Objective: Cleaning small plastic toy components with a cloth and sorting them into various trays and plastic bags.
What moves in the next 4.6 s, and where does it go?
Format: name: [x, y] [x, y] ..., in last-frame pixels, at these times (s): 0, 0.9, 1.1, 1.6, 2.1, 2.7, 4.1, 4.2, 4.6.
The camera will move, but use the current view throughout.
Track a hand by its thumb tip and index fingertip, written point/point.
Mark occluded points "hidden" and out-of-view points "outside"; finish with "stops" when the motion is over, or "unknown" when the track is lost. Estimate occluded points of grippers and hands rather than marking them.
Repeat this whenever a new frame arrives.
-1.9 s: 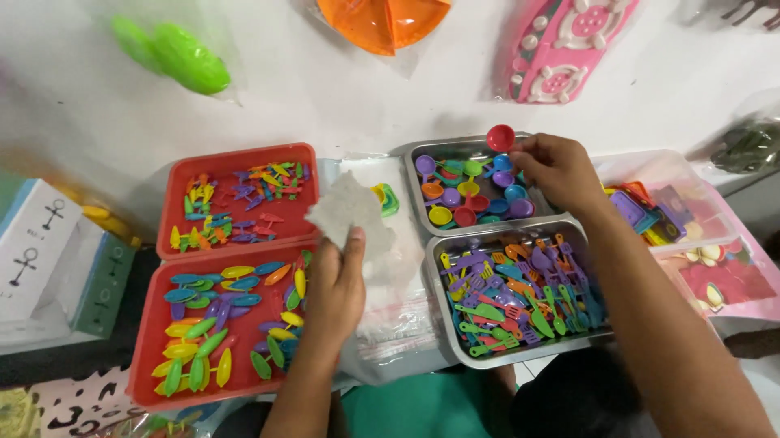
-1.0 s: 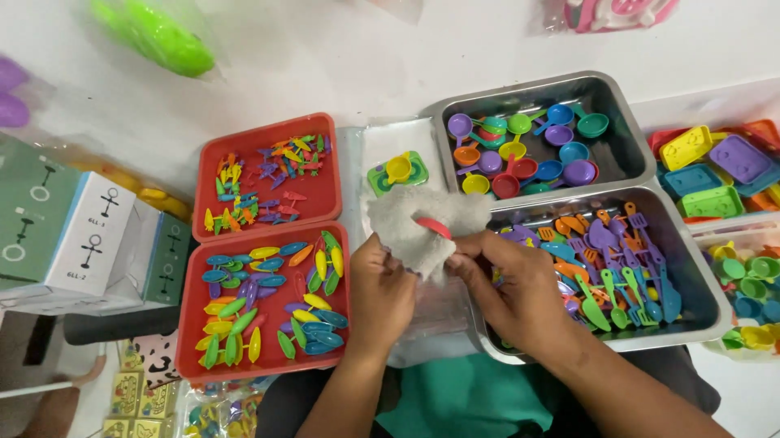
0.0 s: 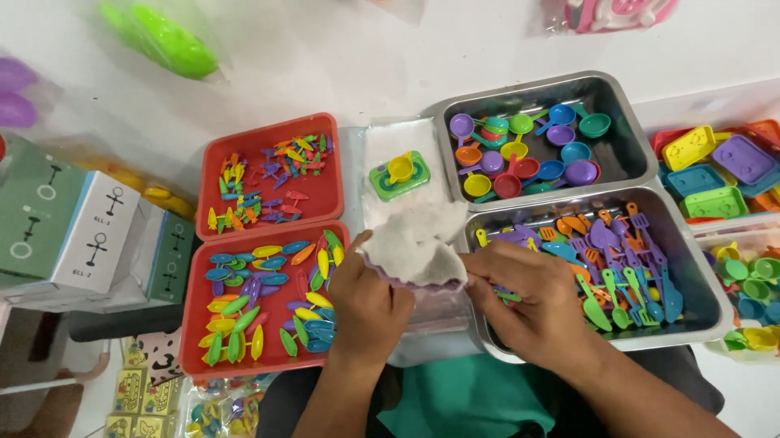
gray cleaning cloth: [417, 243] [419, 222] [457, 259] [451, 270] [449, 245] [461, 258] [347, 225] [356, 222] [359, 230]
red toy pan: hidden [443, 228] [468, 254] [470, 248] [472, 243] hidden [413, 219] stops
left hand: [409, 274]/[405, 245] [413, 271]/[415, 270] [423, 272]/[452, 235] [441, 280]/[450, 244] [452, 270]/[452, 258] [466, 281]/[445, 277] [372, 223]/[354, 204] [379, 226]/[357, 203] [382, 224]/[360, 202]
right hand: [470, 283]/[453, 263] [475, 267]/[457, 249] [488, 272]/[472, 267] [494, 285]/[474, 270] [474, 281]/[474, 274] [495, 261]/[485, 239] [587, 202]/[568, 185] [582, 212]/[561, 203] [523, 276]/[503, 265]

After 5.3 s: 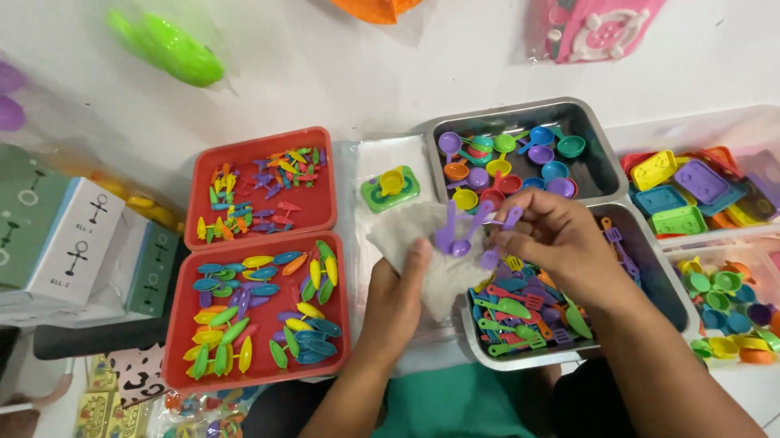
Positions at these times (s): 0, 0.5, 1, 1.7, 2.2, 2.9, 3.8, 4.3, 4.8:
gray cleaning cloth: [427, 252] [425, 259] [424, 241] [428, 255] [437, 261] [447, 263] [410, 244] [418, 248] [436, 262]
purple toy utensil set: [473, 234] [449, 258] [455, 264] [459, 242] [467, 249] [480, 247] [471, 223] [458, 251] [463, 251]
left hand: [422, 250]/[433, 260] [445, 278]/[436, 265] [416, 253]/[431, 272] [434, 275]/[437, 243] [439, 279]/[444, 257] [449, 282]/[453, 264] [382, 231]/[408, 248] [427, 252]/[423, 272] [436, 261]/[426, 282]
right hand: [503, 247]/[503, 227] [460, 250]/[453, 235] [467, 241]/[463, 231] [460, 260]/[452, 221] [470, 253]/[460, 229] [466, 256]/[455, 239] [491, 221]/[490, 207] [461, 256]/[463, 243] [467, 256]/[468, 245]

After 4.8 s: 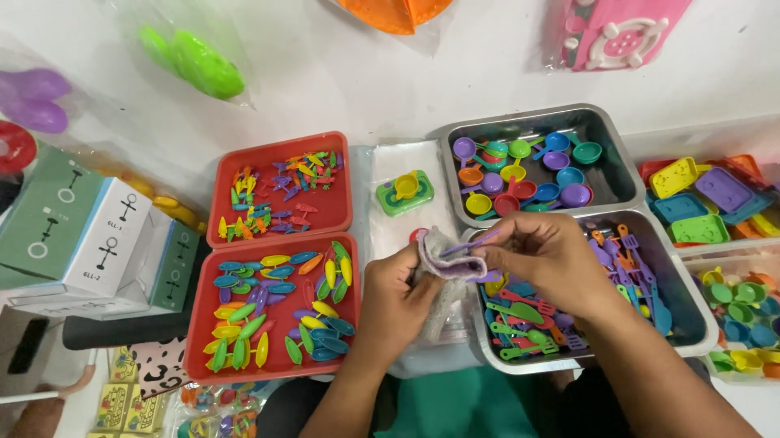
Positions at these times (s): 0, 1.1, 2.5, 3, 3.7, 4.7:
gray cleaning cloth: [448, 268] [433, 250] [462, 278] [457, 256] [452, 261] [365, 242]
purple toy utensil set: [475, 255] [470, 219] [506, 242] [509, 242] [477, 239] [396, 240]
left hand: [448, 267]/[438, 287] [437, 236]/[438, 243] [465, 278]/[460, 259] [425, 255]/[454, 241] [467, 259]/[457, 246] [352, 231]/[355, 218]
right hand: [480, 260]/[480, 249] [464, 269]/[461, 234] [478, 249]/[471, 227] [517, 205]/[516, 194] [476, 244]/[474, 235] [446, 249]/[442, 206]

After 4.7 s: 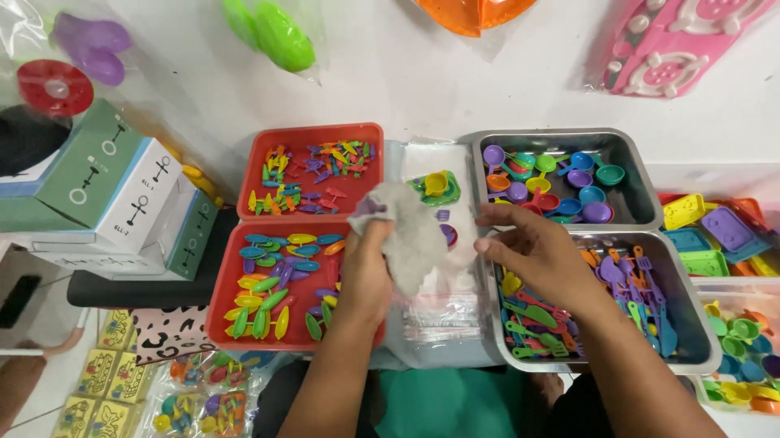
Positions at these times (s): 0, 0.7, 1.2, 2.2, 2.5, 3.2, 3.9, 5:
gray cleaning cloth: [402, 234] [476, 258] [483, 258] [512, 262] [547, 231] [548, 239] [544, 243] [540, 245]
left hand: [394, 220]/[393, 211] [464, 260]/[470, 227] [477, 249]/[469, 251] [412, 240]/[400, 215] [315, 199]/[324, 189] [336, 167]/[343, 162] [324, 180]/[332, 151] [336, 184]/[352, 167]
right hand: [481, 250]/[479, 209] [494, 251]/[487, 243] [495, 260]/[493, 211] [541, 254]/[527, 242] [579, 226]/[567, 208] [576, 233]/[558, 216] [569, 236]/[549, 221] [565, 239]/[545, 224]

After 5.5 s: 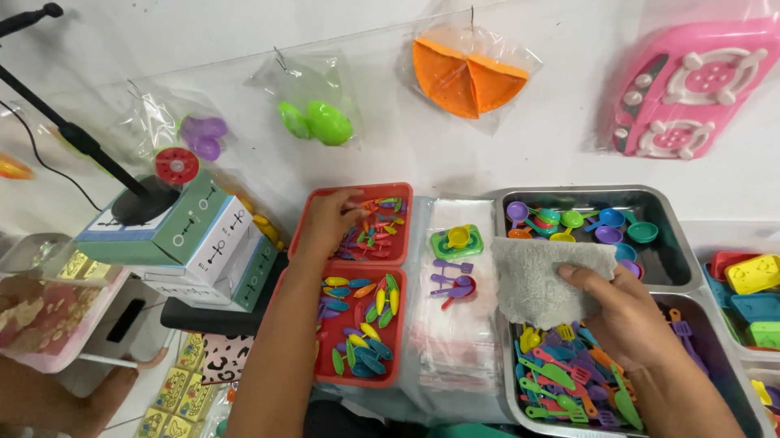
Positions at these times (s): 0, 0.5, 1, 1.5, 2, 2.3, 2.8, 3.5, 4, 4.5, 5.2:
gray cleaning cloth: [548, 280] [539, 273] [498, 292] [490, 290] [502, 307] [505, 305] [504, 302] [507, 304] [517, 271] [513, 269] [519, 283]
small red toy food piece: hidden [482, 280] [467, 284] hidden hidden hidden hidden hidden [487, 274] [512, 259] hidden
left hand: [362, 215]/[360, 195] [468, 287]/[476, 272] [482, 291]/[483, 280] [471, 289]/[471, 279] [467, 310]/[487, 289] [470, 306]/[491, 278] [486, 303]/[485, 260] [488, 311]/[489, 269] [474, 285]/[467, 250] [493, 285]/[486, 254] [479, 279]/[485, 261]
right hand: [571, 274]/[552, 263] [545, 280]/[536, 265] [505, 295]/[498, 272] [497, 303]/[491, 283] [495, 303]/[501, 299] [504, 296]/[498, 282] [504, 290]/[499, 279] [502, 295]/[498, 278] [550, 245]/[532, 246] [525, 274]/[516, 259] [499, 292]/[512, 272]

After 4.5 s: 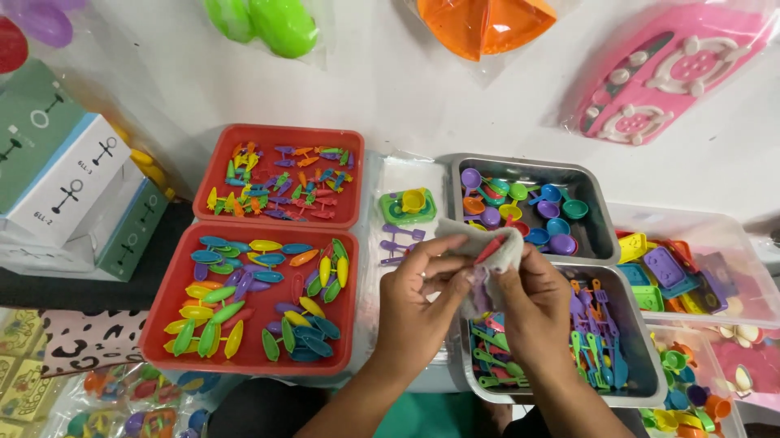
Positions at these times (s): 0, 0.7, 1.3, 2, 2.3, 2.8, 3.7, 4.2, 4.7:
gray cleaning cloth: [485, 262] [488, 277] [483, 276] [488, 273] [488, 278] [530, 248] [554, 257] [534, 257] [540, 260]
small red toy food piece: [489, 251] hidden hidden [446, 276] [461, 262] [416, 260] stops
left hand: [473, 282]/[466, 243] [458, 273]/[462, 251] [452, 286]/[469, 262] [472, 285]/[470, 260] [472, 281]/[470, 262] [411, 263]/[412, 243] [247, 277]/[259, 252] [253, 312]/[260, 266] [253, 280]/[264, 256]
right hand: [499, 269]/[489, 251] [464, 285]/[481, 264] [467, 284]/[479, 271] [482, 272]/[478, 263] [486, 266]/[487, 264] [619, 228]/[536, 212] [585, 253]/[574, 228] [563, 248]/[546, 222] [567, 252]/[550, 226]

